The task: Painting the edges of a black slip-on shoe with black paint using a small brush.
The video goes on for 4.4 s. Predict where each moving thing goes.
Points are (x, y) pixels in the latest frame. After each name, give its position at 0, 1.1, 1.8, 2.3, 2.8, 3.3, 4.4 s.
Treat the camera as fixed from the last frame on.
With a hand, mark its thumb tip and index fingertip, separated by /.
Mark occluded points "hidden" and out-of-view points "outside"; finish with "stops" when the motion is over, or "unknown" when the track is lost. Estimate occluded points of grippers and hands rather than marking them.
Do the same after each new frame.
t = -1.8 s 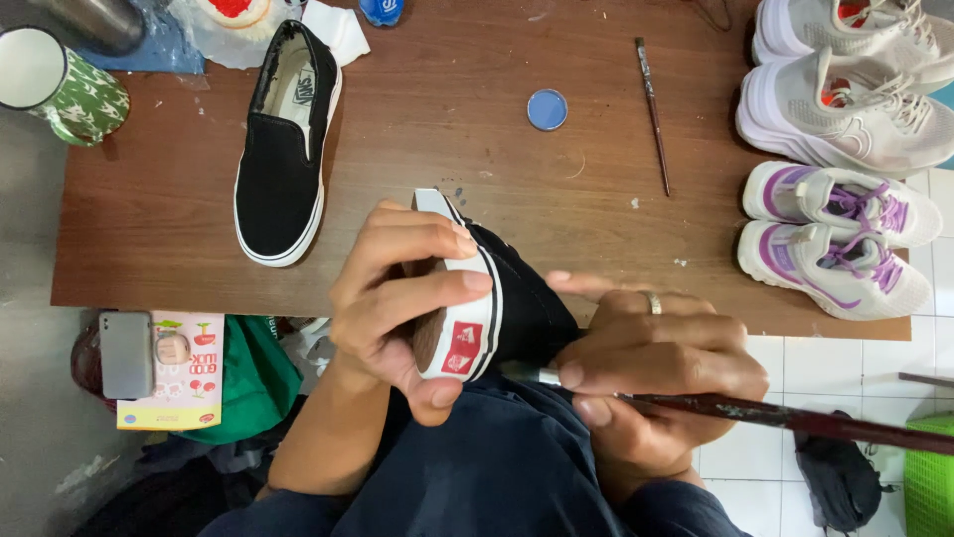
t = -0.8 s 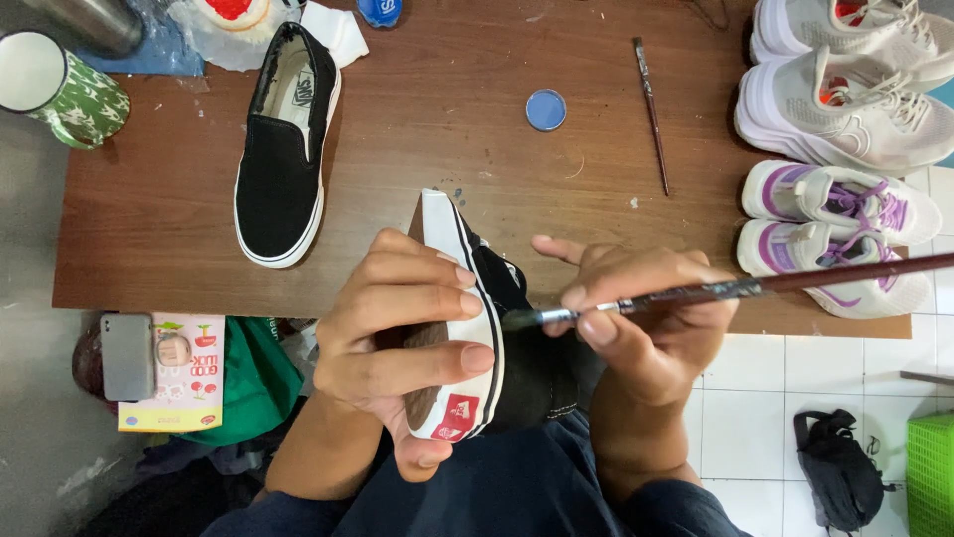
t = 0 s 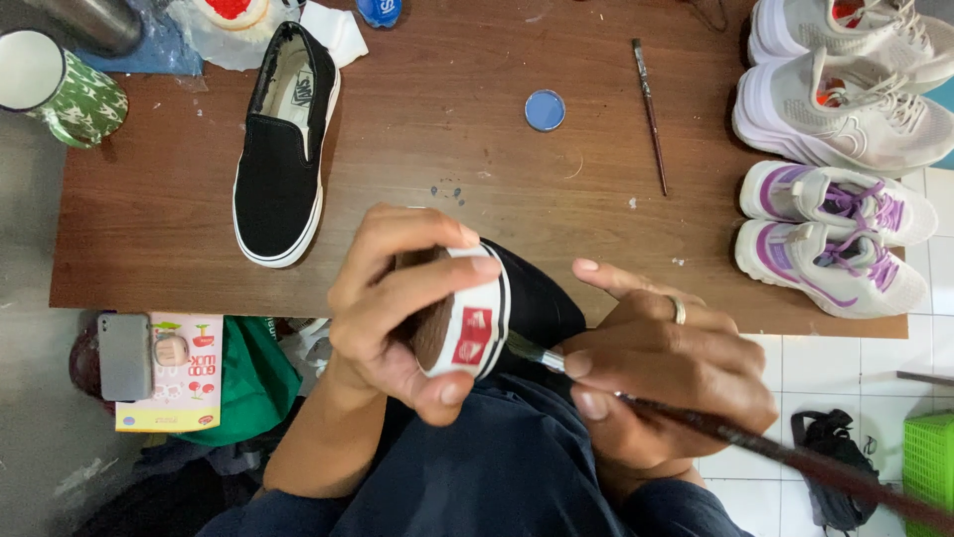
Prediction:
black slip-on shoe with white sole: (499, 310) (478, 282) (472, 271) (462, 249) (461, 255) (454, 256) (483, 290)
long paintbrush with dark red handle: (723, 430) (662, 397) (656, 381) (657, 400) (720, 419) (729, 416) (733, 309)
left hand: (455, 388)/(484, 265) (433, 223)/(444, 166) (426, 229)/(426, 164) (421, 303)/(401, 199) (435, 362)/(398, 264) (447, 396)/(422, 321) (417, 450)/(430, 402)
right hand: (585, 388)/(582, 372) (546, 314)/(550, 315) (571, 281)/(584, 281) (564, 316)/(570, 312) (562, 361)/(572, 353) (574, 379)/(577, 374) (573, 345)/(562, 340)

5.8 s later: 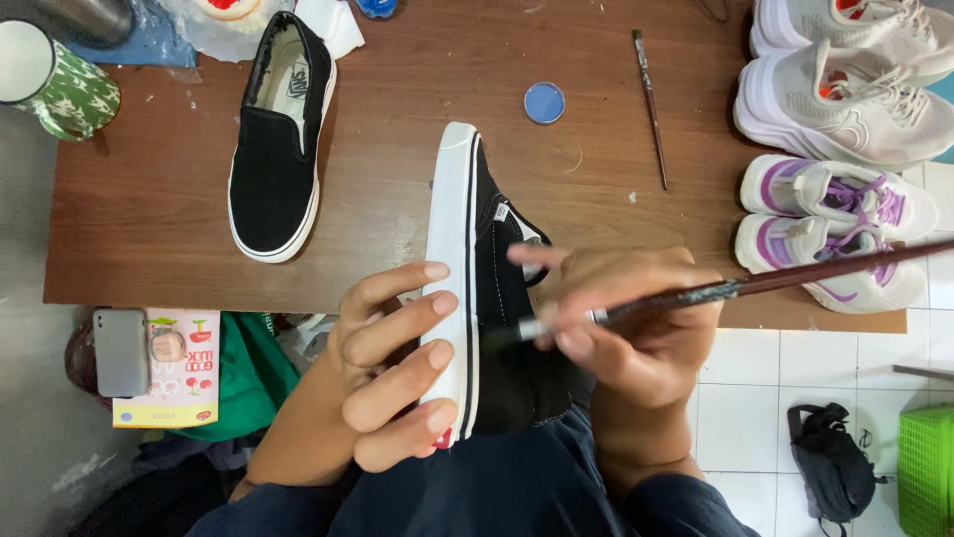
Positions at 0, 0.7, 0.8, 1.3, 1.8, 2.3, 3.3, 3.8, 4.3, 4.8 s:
black slip-on shoe with white sole: (489, 291) (450, 232) (445, 208) (457, 179) (447, 179) (441, 181) (446, 181) (449, 183) (464, 183) (438, 135)
long paintbrush with dark red handle: (723, 289) (777, 214) (746, 182) (669, 95) (651, 92) (642, 94) (670, 92) (677, 93) (684, 94) (684, 98)
left hand: (421, 449)/(436, 402) (376, 281)/(375, 179) (367, 202)/(370, 127) (380, 91)/(400, 68) (369, 100)/(390, 83) (361, 106)/(384, 88) (371, 112)/(387, 86) (381, 110)/(388, 84) (408, 119)/(420, 74) (405, 177)/(340, 97)
right hand: (563, 328)/(552, 319) (645, 154)/(649, 146) (632, 126)/(639, 114) (583, 90)/(583, 89) (570, 95)/(570, 96) (562, 98)/(562, 102) (589, 106)/(585, 103) (593, 104)/(589, 104) (597, 107)/(595, 102) (597, 107)/(596, 100)

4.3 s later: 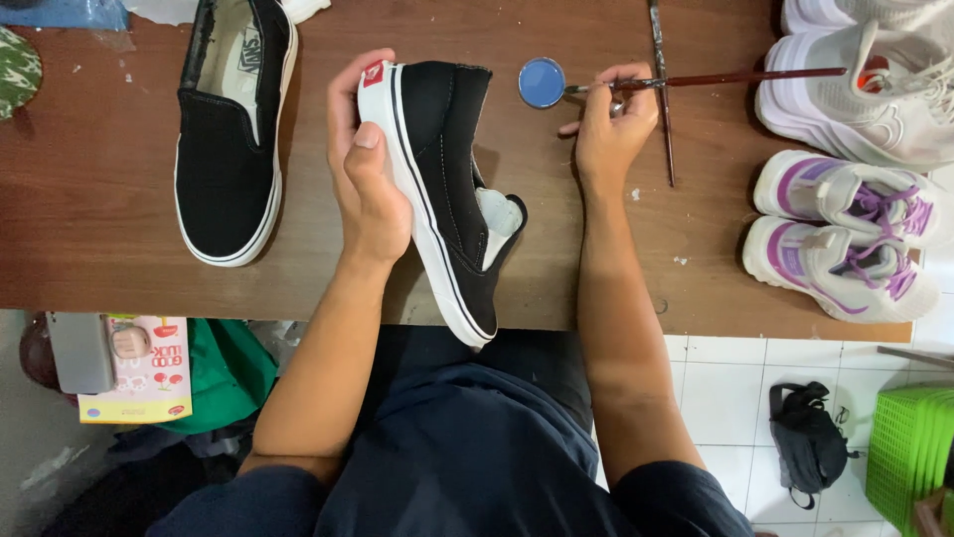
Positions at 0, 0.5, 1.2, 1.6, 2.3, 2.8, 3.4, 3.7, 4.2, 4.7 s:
black slip-on shoe with white sole: (443, 197) (404, 157) (423, 143) (416, 174) (433, 127) (427, 128) (470, 96) (465, 72) (453, 85) (443, 85)
long paintbrush with dark red handle: (705, 79) (705, 84) (704, 89) (705, 90) (705, 92) (705, 91) (702, 91) (703, 107) (701, 153) (628, 272)
left hand: (371, 124)/(388, 59) (360, 218)/(274, 105) (473, 234)/(346, 180) (286, 249)/(405, 177) (439, 233)/(457, 181) (374, 219)/(454, 223) (450, 166)/(437, 99) (440, 120)/(426, 58) (416, 120)/(425, 68) (420, 141)/(422, 91)
right hand: (602, 89)/(600, 84) (603, 90)/(602, 81) (604, 87)/(603, 80) (604, 87)/(605, 80) (605, 85)/(604, 81) (605, 86)/(606, 81) (604, 85)/(602, 83) (602, 89)/(602, 88) (556, 139)/(564, 130) (547, 201)/(555, 196)

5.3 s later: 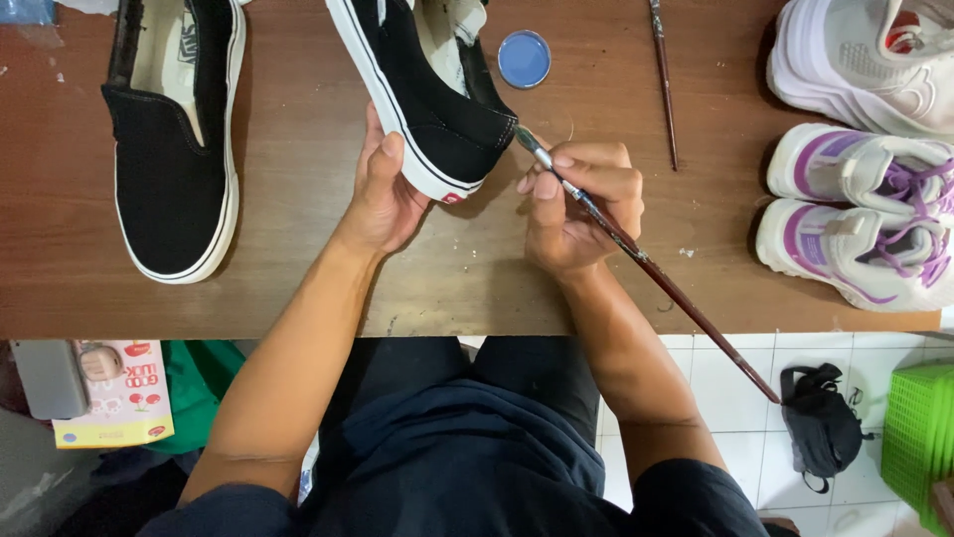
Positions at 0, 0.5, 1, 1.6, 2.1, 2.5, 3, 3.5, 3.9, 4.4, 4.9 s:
black slip-on shoe with white sole: (417, 78) (397, 74) (403, 80) (398, 76) (394, 76) (395, 75) (397, 75) (397, 75) (398, 75) (397, 69) (391, 67)
long paintbrush with dark red handle: (645, 264) (694, 238) (693, 241) (694, 232) (695, 235) (719, 236) (696, 238) (716, 240) (713, 243) (680, 238) (683, 241)
left hand: (388, 135)/(402, 86) (390, 150)/(407, 86) (398, 152)/(414, 90) (410, 158)/(411, 85) (414, 159)/(411, 87) (411, 160)/(413, 89) (410, 157)/(415, 90) (409, 156)/(415, 85) (408, 156)/(415, 86) (415, 159)/(413, 84) (421, 158)/(403, 85)
right hand: (547, 176)/(562, 170) (538, 154)/(553, 147) (548, 146)/(564, 144) (549, 136)/(563, 135) (551, 135)/(559, 132) (543, 152)/(547, 144) (553, 137)/(560, 135) (542, 153)/(546, 145) (545, 153)/(544, 147) (548, 140)/(554, 135) (532, 145)/(539, 140)

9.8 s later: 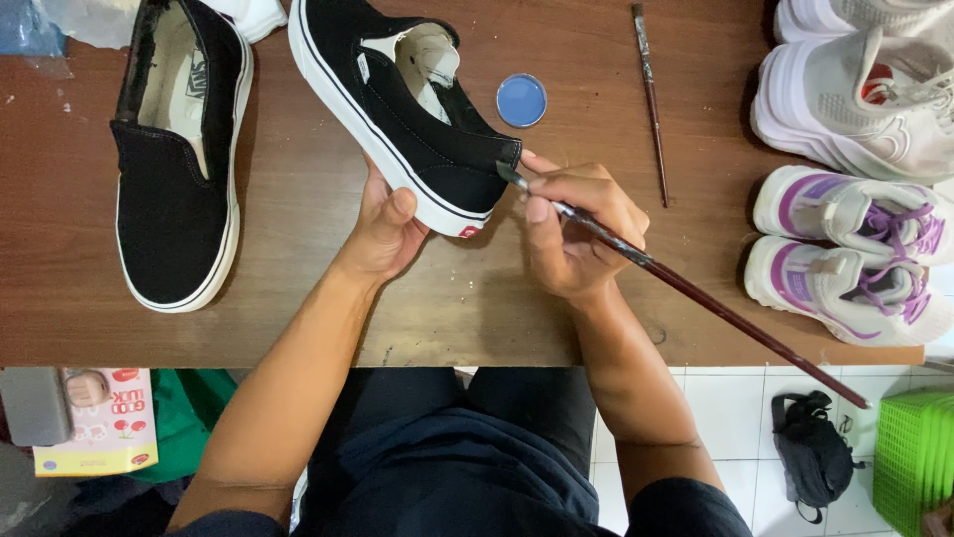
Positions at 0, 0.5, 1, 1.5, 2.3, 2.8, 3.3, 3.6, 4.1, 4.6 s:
long paintbrush with dark red handle: (681, 283) (677, 282) (665, 281) (650, 129) (658, 71) (654, 71) (692, 64) (727, 100) (670, 159) (687, 183)
left hand: (410, 191)/(399, 121) (405, 192)/(402, 122) (404, 191)/(403, 123) (392, 171)/(387, 124) (383, 166)/(379, 103) (384, 165)/(382, 102) (362, 159)/(379, 101) (344, 153)/(366, 102) (359, 150)/(379, 91) (359, 147)/(379, 89)
right hand: (529, 196)/(532, 191) (530, 193)/(535, 188) (544, 186)/(548, 181) (584, 89)/(585, 77) (546, 91)/(546, 97) (543, 91)/(542, 98) (576, 97)/(566, 99) (592, 88)/(587, 86) (513, 176)/(518, 161) (515, 178)/(511, 174)

